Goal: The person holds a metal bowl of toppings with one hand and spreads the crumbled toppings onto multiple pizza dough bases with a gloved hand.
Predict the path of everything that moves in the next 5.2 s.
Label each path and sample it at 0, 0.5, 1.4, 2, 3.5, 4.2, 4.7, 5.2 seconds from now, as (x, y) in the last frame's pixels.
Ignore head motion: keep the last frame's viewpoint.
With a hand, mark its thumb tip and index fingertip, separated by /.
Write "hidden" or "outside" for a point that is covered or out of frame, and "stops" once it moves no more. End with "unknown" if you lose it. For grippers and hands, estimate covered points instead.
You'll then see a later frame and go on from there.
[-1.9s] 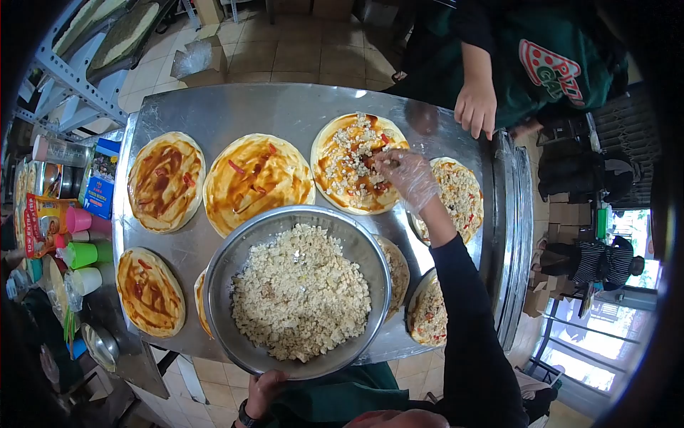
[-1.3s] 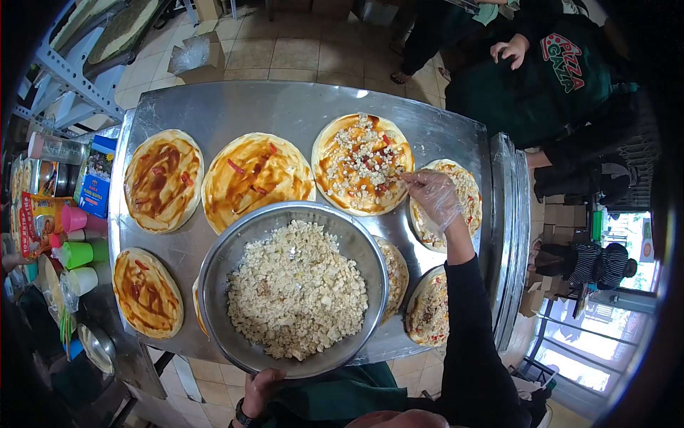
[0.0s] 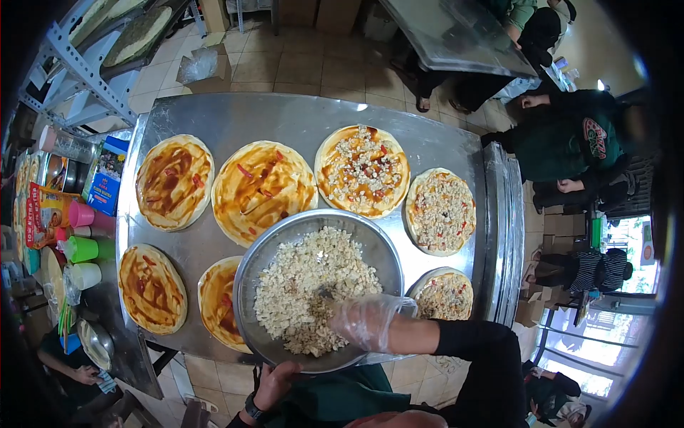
large metal bowl of crumbled toppings: (318, 291) (317, 287) (297, 288) (285, 298) (302, 305) (319, 302) (309, 299) (307, 295)
left hand: (295, 375)/(295, 364) (293, 370)/(292, 361) (283, 371)/(280, 364) (276, 384)/(273, 374) (279, 384)/(283, 383) (288, 373)/(293, 371) (275, 372)/(283, 374) (278, 369)/(285, 366)
right hand: (349, 328)/(339, 321) (420, 190)/(411, 182) (380, 131)/(378, 129) (344, 134)/(345, 131) (314, 352)/(295, 331) (385, 226)/(377, 218) (374, 182)/(371, 176) (391, 146)/(385, 140)

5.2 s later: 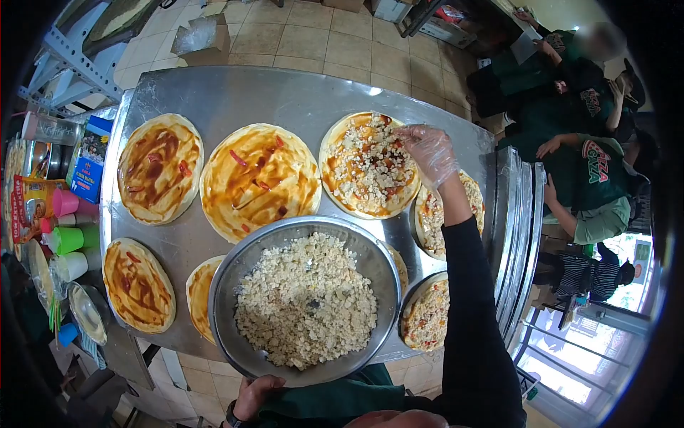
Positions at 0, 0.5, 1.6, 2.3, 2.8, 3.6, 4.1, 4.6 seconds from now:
large metal bowl of crumbled toppings: (305, 301) (303, 295) (328, 288) (315, 285) (307, 290) (287, 306) (282, 315) (288, 316)
left hand: (275, 380)/(281, 376) (278, 377)/(279, 361) (299, 365)/(302, 364) (285, 368)/(287, 366) (282, 373)/(282, 355) (266, 388)/(270, 376) (261, 392)/(263, 384) (266, 395)/(267, 381)
right hand: (408, 141)/(401, 132) (439, 173)/(435, 159) (383, 316)/(374, 304) (429, 160)/(426, 152) (394, 119)/(391, 117) (347, 152)/(344, 145) (356, 189)/(349, 181) (399, 225)/(396, 217)

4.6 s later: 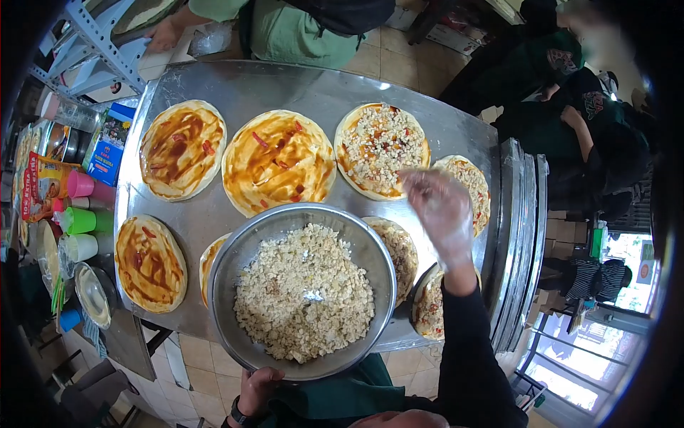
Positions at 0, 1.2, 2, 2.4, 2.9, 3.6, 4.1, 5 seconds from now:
large metal bowl of crumbled toppings: (301, 291) (329, 267) (327, 260) (339, 266) (339, 270) (328, 270) (314, 276) (299, 285)
left hand: (274, 373)/(276, 360) (300, 352)/(300, 339) (297, 345)/(298, 329) (308, 348)/(301, 338) (306, 352)/(305, 346) (294, 352)/(292, 336) (284, 359)/(284, 341) (273, 370)/(274, 347)
right hand: (410, 188)/(407, 181) (418, 179)/(414, 175) (438, 125)/(438, 114) (365, 313)/(342, 297) (421, 257)/(409, 238) (433, 151)/(430, 146) (408, 173)/(398, 161) (370, 120)/(361, 114)

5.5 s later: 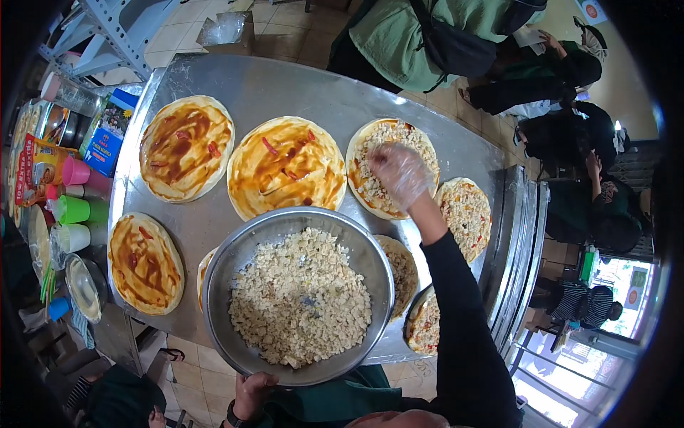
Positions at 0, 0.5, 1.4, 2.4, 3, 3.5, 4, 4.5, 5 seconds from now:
large metal bowl of crumbled toppings: (298, 296) (295, 307) (287, 416) (183, 390) (192, 382) (190, 369) (198, 362) (197, 362) (202, 353)
left hand: (270, 385)/(269, 360) (266, 387)/(267, 362) outside/(257, 419) outside/(192, 416) (191, 419)/(180, 398) (183, 407)/(179, 392) (184, 401)/(189, 397) (188, 403)/(187, 396) (194, 403)/(194, 402)
right hand: (374, 162)/(375, 158) (373, 277)/(374, 266) outside/(308, 409) (205, 425)/(187, 408) (206, 417)/(199, 405) (199, 385)/(194, 367) (215, 283)/(209, 270) (236, 340)/(222, 333) (200, 388)/(196, 367)

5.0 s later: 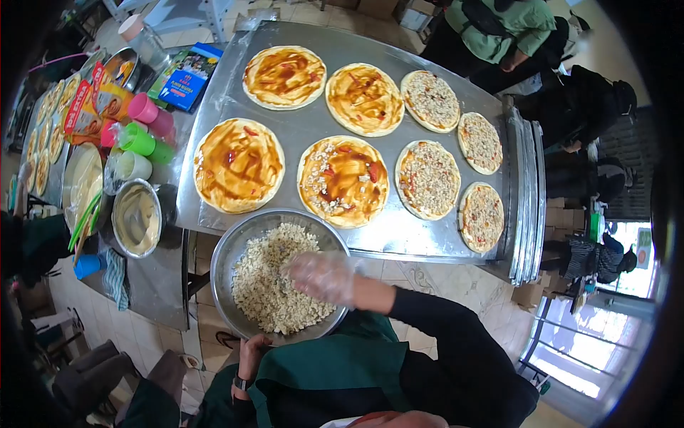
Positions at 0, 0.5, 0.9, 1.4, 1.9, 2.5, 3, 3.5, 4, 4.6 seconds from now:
left hand: (268, 346)/(267, 347) (253, 340)/(269, 345) (265, 337)/(273, 344) (273, 347)/(271, 344) (270, 342)/(270, 343) (276, 349)/(273, 342) (264, 336)/(272, 343) stops
right hand: (298, 291)/(290, 270) (305, 318)/(295, 307) (322, 233)/(312, 227) (364, 152)/(361, 147) (356, 151)/(352, 143) (366, 167)/(361, 160) (326, 235)/(321, 226) (313, 310)/(310, 306) (341, 222)/(335, 207) (368, 211)/(364, 204)

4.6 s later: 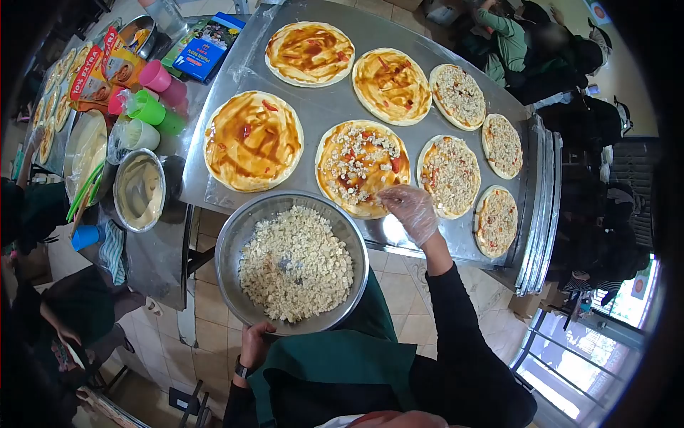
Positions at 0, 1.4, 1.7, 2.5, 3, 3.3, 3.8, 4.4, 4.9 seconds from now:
right hand: (389, 202)/(385, 194) (320, 300)/(320, 289) (314, 288)/(310, 281) (410, 171)/(409, 165) (401, 138)/(397, 132) (379, 129)/(373, 124) (410, 166)/(410, 161) (383, 166)/(381, 159) (324, 297)/(310, 286)

